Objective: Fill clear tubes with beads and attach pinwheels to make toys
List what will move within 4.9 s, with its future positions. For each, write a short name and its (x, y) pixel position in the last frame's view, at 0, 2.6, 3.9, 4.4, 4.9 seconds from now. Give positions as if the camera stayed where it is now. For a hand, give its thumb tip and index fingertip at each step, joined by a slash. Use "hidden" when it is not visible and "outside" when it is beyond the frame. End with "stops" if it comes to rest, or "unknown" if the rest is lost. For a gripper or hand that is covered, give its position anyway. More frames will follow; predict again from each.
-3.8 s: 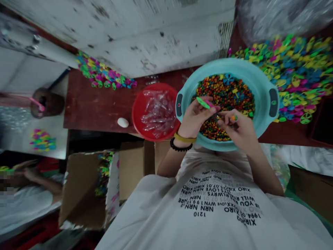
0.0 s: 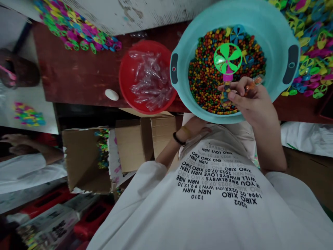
green pinwheel with pink cap: (228, 60) (217, 65) hidden hidden hidden
clear bead tube: (226, 97) (220, 94) hidden hidden hidden
clear bead tube: (252, 86) (242, 91) (251, 69) (241, 68) (235, 53)
blue pinwheel with yellow cap: (237, 35) (237, 35) (237, 35) (237, 35) (233, 14)
left hand: (211, 128)/(212, 120) (184, 119)/(187, 117) unknown
right hand: (227, 96)/(241, 97) (217, 94)/(234, 99) (237, 76)/(239, 66) (233, 76)/(235, 70) (231, 63)/(228, 63)

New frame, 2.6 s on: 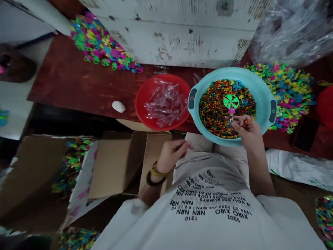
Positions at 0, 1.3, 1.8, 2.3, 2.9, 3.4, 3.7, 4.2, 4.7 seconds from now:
clear bead tube: (249, 122) (253, 109) (244, 106) (242, 97) (238, 106) (241, 105) (236, 126) (233, 134) (237, 137)
blue pinwheel with yellow cap: (237, 86) (237, 86) (237, 86) (241, 76) (239, 83) (233, 85) (217, 106) (225, 115) (212, 127)
right hand: (231, 122)/(240, 127) (244, 112)/(244, 105) (239, 111)/(239, 106) (240, 103)/(235, 102) (240, 102)/(228, 103) (243, 103)/(231, 105) (238, 113)/(222, 125) (237, 130)/(223, 127) (228, 138)/(228, 134)

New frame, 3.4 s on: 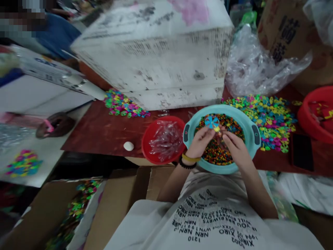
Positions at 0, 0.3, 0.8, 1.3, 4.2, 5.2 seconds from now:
clear bead tube: (220, 138) (219, 155) (217, 163) (222, 165) hidden hidden
blue pinwheel with yellow cap: (212, 123) (201, 140) (206, 148) (201, 158) hidden hidden
left hand: (215, 131)/(217, 134) (209, 143)/(215, 152) (214, 155)/(221, 156) (213, 158)/(217, 159) unknown
right hand: (220, 136)/(215, 137) (217, 145)/(210, 155) (217, 160)/(209, 158) (216, 166)/(214, 163) unknown

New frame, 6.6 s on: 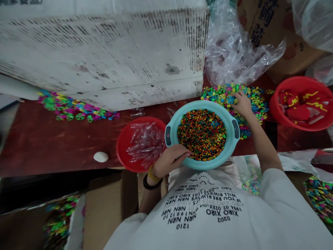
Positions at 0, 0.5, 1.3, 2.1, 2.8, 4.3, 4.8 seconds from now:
handful of colorful pinwheels: (236, 99) (199, 117) (205, 119) stops
left hand: (189, 155)/(192, 156) (188, 160)/(192, 160) (155, 158)/(151, 149) (145, 155)/(149, 154) (165, 144)/(172, 137) (196, 134)/(197, 136) (198, 134)/(199, 136)
right hand: (231, 103)/(231, 96) (204, 122)/(197, 111) (215, 130)/(206, 132) (156, 146)/(157, 147) (219, 142)/(219, 145) (208, 146)/(207, 145) (206, 148)/(205, 148)

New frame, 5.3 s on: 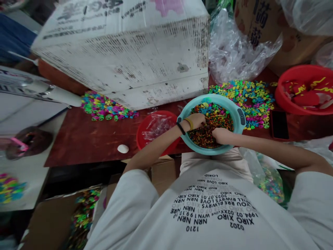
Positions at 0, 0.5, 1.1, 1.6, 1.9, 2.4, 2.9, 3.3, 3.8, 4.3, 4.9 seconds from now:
clear bead tube: hidden hidden hidden (206, 128) (201, 126) (205, 124) (211, 123) (218, 122) (212, 120) hidden hidden
clear bead tube: hidden hidden hidden (211, 120) (216, 124) (213, 124) (219, 123) (224, 124) (219, 118) (210, 122) hidden
left hand: (204, 126)/(205, 128) (213, 125)/(212, 125) (200, 130)/(200, 134) (207, 131)/(209, 129) (202, 125)/(204, 122) (203, 121)/(203, 113) (208, 119)/(208, 120) (209, 111)/(209, 111) (206, 114)/(209, 113) (200, 113)/(198, 113) (208, 127)/(206, 126)
right hand: (214, 139)/(212, 140) (201, 139)/(198, 137) (222, 127)/(220, 127) (209, 124)/(206, 121) (216, 126)/(212, 124) (213, 125)/(212, 121) (212, 128)/(213, 124) (215, 124)/(215, 121) (210, 124)/(209, 121) (204, 127)/(202, 120) (212, 132)/(207, 130)

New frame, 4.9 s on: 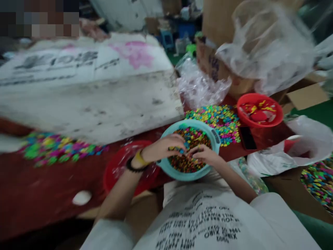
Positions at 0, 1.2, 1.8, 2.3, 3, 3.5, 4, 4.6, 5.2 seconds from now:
clear bead tube: hidden (187, 152) (186, 150) (191, 155) (189, 162) (181, 155) (177, 155) (178, 153) (180, 148)
clear bead tube: hidden (199, 145) (196, 150) (198, 152) (193, 151) (188, 151) (187, 149) (187, 148) (189, 143)
yellow pinwheel with blue cap: hidden (175, 140) (179, 138) (151, 144) (138, 158) (171, 145) (169, 140) (165, 139) (172, 129)
left hand: (184, 156)/(184, 154) (179, 144)/(183, 141) (183, 140)/(180, 141) (164, 140)/(159, 143) (150, 155)/(147, 155) (175, 150)/(177, 150) (172, 145)/(172, 143) (173, 139)/(172, 139) (170, 134)/(176, 135)
right hand: (190, 159)/(186, 157) (188, 153)/(187, 151) (186, 154)/(184, 151) (195, 156)/(192, 156) (186, 166)/(183, 164) (182, 159)/(180, 154) (178, 156)/(177, 153) (179, 153)/(176, 150) (182, 148)/(179, 145)

